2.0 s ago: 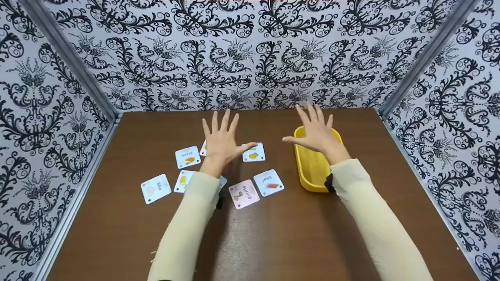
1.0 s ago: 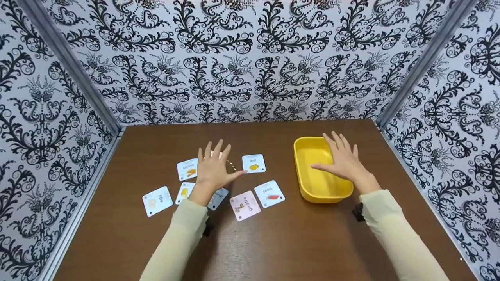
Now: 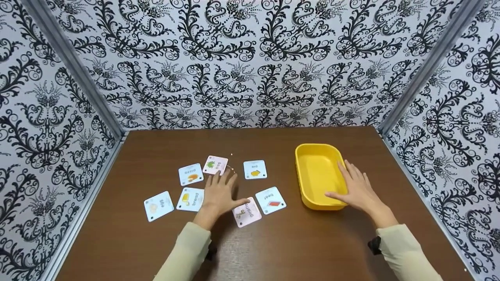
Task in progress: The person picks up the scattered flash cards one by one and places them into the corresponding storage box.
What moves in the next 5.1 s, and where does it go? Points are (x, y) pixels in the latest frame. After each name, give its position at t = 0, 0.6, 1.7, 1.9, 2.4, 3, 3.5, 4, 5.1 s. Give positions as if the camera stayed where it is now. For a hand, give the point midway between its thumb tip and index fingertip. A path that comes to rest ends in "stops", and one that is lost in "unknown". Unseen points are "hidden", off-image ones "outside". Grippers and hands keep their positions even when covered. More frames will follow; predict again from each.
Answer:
light blue beef flash card: (270, 201) (270, 201) (270, 201) (270, 201) (270, 201) (273, 199) (269, 197) (270, 196) (292, 184)
left hand: (244, 189) (247, 198) (265, 199) (266, 200) (270, 198) (266, 205) (263, 200) (264, 192) (283, 186)
right hand: (334, 180) (336, 186) (334, 191) unknown

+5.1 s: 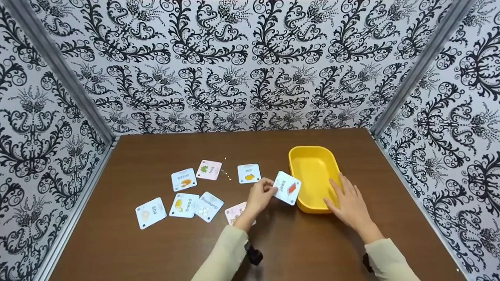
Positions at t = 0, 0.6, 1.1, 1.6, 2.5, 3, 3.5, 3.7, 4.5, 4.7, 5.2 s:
light blue beef flash card: (287, 188) (302, 186) (310, 184) stops
left hand: (277, 190) (293, 187) (303, 180) (310, 186) (315, 186) (300, 181) (268, 183) (257, 187) (237, 212) (234, 214) (235, 218)

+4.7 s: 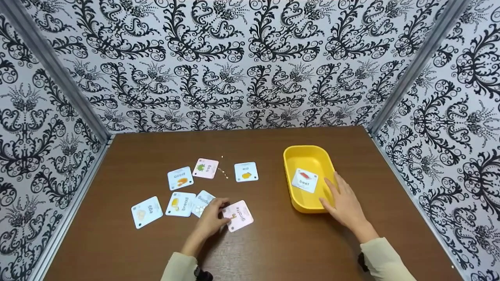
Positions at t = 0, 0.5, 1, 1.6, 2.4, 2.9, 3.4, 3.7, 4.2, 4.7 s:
pink giraffe flash card: (238, 215) (239, 216) (238, 215) (238, 215) (238, 215) (248, 218) (257, 219) (258, 219) (254, 216) (250, 212)
left hand: (231, 213) (232, 217) (229, 214) (225, 213) (227, 214) (233, 218) (247, 218) (250, 217) (247, 219) (239, 212)

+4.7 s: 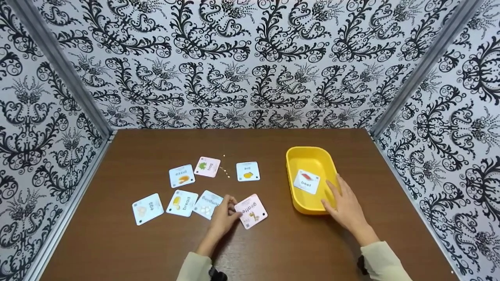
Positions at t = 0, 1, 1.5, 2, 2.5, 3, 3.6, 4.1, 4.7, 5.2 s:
pink giraffe flash card: (251, 212) (288, 179) (305, 185) (307, 195) stops
left hand: (240, 211) (274, 183) (293, 183) (294, 188) (277, 190) (237, 187) (169, 187) (138, 207) (134, 217) (144, 220)

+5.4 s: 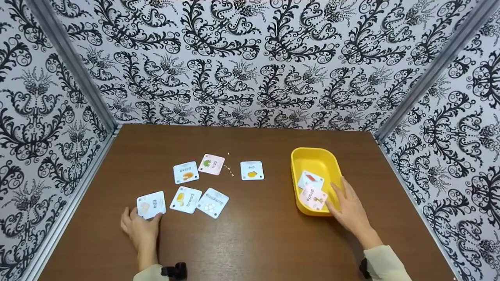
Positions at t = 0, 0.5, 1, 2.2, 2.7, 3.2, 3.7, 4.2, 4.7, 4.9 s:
light blue egg flash card: (151, 205) (151, 205) (150, 205) (150, 205) (150, 205) (153, 206) (153, 207) (153, 202) (174, 181) (192, 174)
left hand: (148, 215) (151, 212) (151, 213) (144, 209) (144, 209) (145, 209) (149, 213) (148, 207) (169, 188) (187, 181)

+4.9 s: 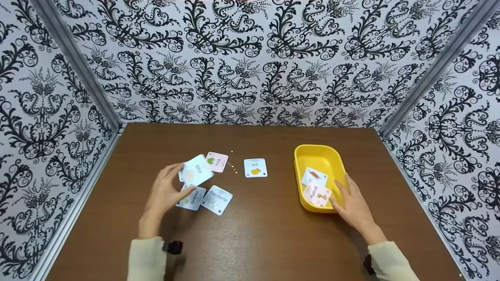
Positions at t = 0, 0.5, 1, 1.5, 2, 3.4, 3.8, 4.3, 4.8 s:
light blue egg flash card: (196, 172) (256, 166) (303, 178) (318, 184) (316, 193) stops
left hand: (191, 178) (249, 170) (298, 179) (313, 185) (308, 184) (208, 186) (195, 192) (190, 198) (191, 200)

